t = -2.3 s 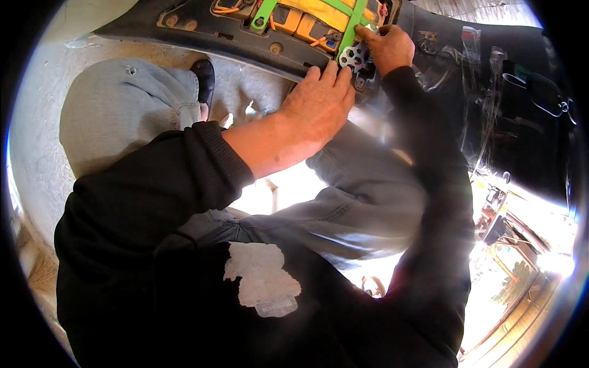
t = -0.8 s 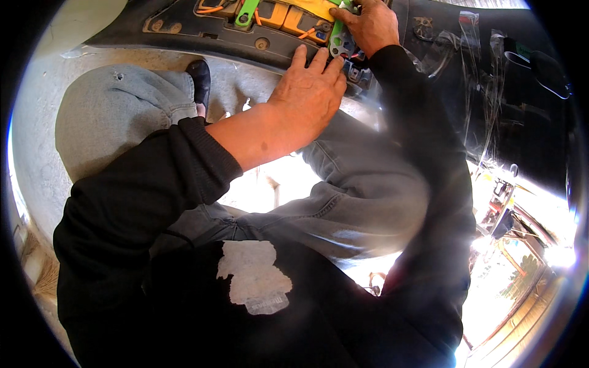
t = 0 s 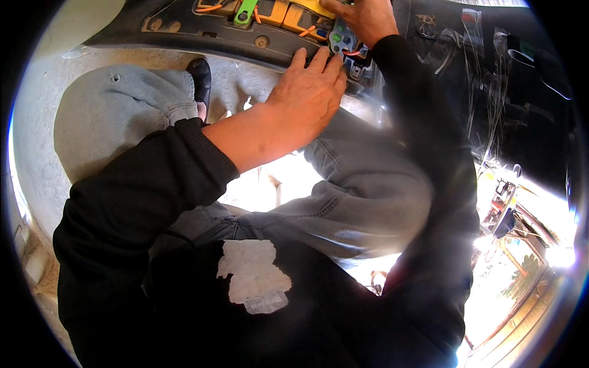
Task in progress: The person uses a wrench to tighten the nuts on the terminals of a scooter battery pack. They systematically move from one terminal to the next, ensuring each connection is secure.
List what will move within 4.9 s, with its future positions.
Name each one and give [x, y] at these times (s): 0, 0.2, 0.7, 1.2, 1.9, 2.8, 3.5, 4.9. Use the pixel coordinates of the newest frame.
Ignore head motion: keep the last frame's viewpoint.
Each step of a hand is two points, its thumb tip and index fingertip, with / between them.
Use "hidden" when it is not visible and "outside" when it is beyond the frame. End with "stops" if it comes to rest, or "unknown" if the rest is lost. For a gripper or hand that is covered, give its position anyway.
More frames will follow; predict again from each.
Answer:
silver multi-hole flat wrench: [341, 33] [332, 33] [347, 34] [337, 35] [338, 36] [338, 37] [330, 44] [341, 38]
left hand: [319, 103]/[341, 67] [315, 108]/[338, 72] [316, 116]/[337, 79] [318, 105]/[338, 69] [318, 103]/[341, 68] [313, 105]/[335, 68] [319, 102]/[333, 71] [314, 104]/[333, 70]
right hand: [324, 2]/outside [315, 3]/outside [329, 2]/outside [321, 5]/outside [328, 4]/outside [330, 5]/outside [293, 18]/[289, 1] [332, 6]/[351, 1]

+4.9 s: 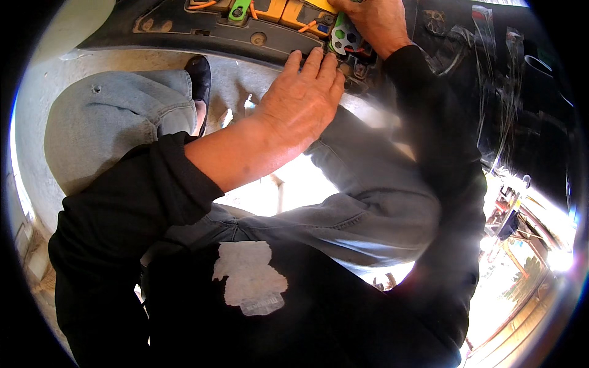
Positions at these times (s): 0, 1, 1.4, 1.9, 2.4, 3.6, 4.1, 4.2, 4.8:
silver multi-hole flat wrench: [344, 33] [330, 35] [333, 35] [332, 35] [327, 37] [348, 32] [346, 34] [346, 33] [331, 43]
right hand: outside [293, 9]/outside [299, 5]/outside [295, 8]/outside [291, 6]/outside outside outside outside [286, 14]/outside

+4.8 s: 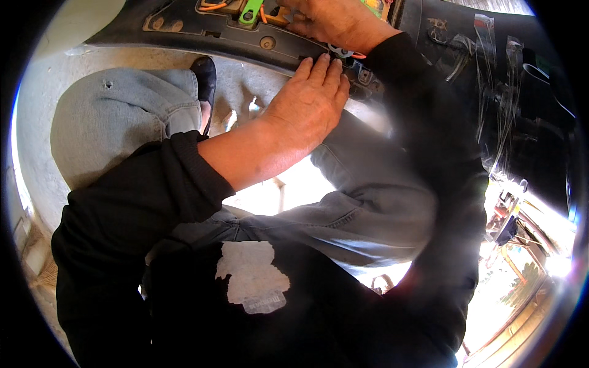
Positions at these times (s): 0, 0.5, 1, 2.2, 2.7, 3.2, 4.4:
silver multi-hole flat wrench: [337, 49] [338, 46] [337, 32] [358, 43] [358, 44] [354, 41] [348, 36]
right hand: [294, 20]/[290, 3] [299, 17]/outside outside [358, 13]/[377, 13] [361, 15]/[385, 14] [358, 11]/[376, 6] [337, 4]/outside

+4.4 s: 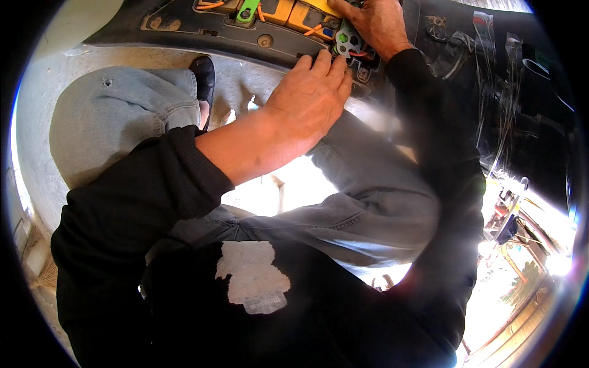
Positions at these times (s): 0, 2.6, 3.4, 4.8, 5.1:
right hand: [334, 2]/outside [265, 16]/outside outside [349, 6]/[368, 8] [349, 7]/[370, 10]

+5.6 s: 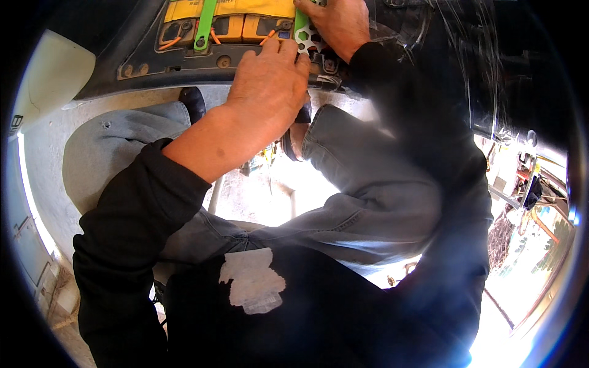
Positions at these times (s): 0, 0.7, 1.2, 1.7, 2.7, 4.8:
silver multi-hole flat wrench: [307, 35] [297, 35] [296, 35] [298, 42] [311, 32] [298, 36]
left hand: [298, 95]/[300, 57] [295, 93]/[300, 54] [291, 98]/[297, 57] [286, 110]/[292, 72] [289, 102]/[300, 62] [286, 88]/[298, 53]
right hand: [299, 1]/outside [284, 0]/outside [280, 2]/outside [256, 19]/[260, 4] [291, 0]/outside [281, 1]/outside

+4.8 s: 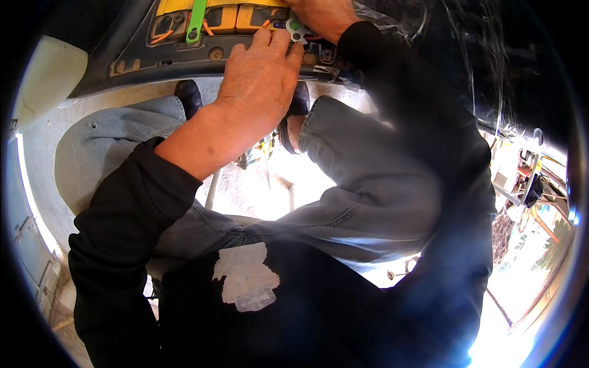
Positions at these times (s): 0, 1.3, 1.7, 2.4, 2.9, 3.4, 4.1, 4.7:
silver multi-hole flat wrench: [295, 27] [312, 17] [305, 24] [305, 23] [311, 26] [303, 23] [296, 24] [291, 35]
left hand: [283, 79]/[296, 43] [283, 100]/[285, 65] [284, 99]/[286, 65] [284, 83]/[295, 47] [284, 79]/[292, 45] [283, 77]/[294, 41] [281, 82]/[292, 45] [285, 98]/[288, 62]
right hand: outside outside outside outside outside outside outside [239, 20]/[239, 4]

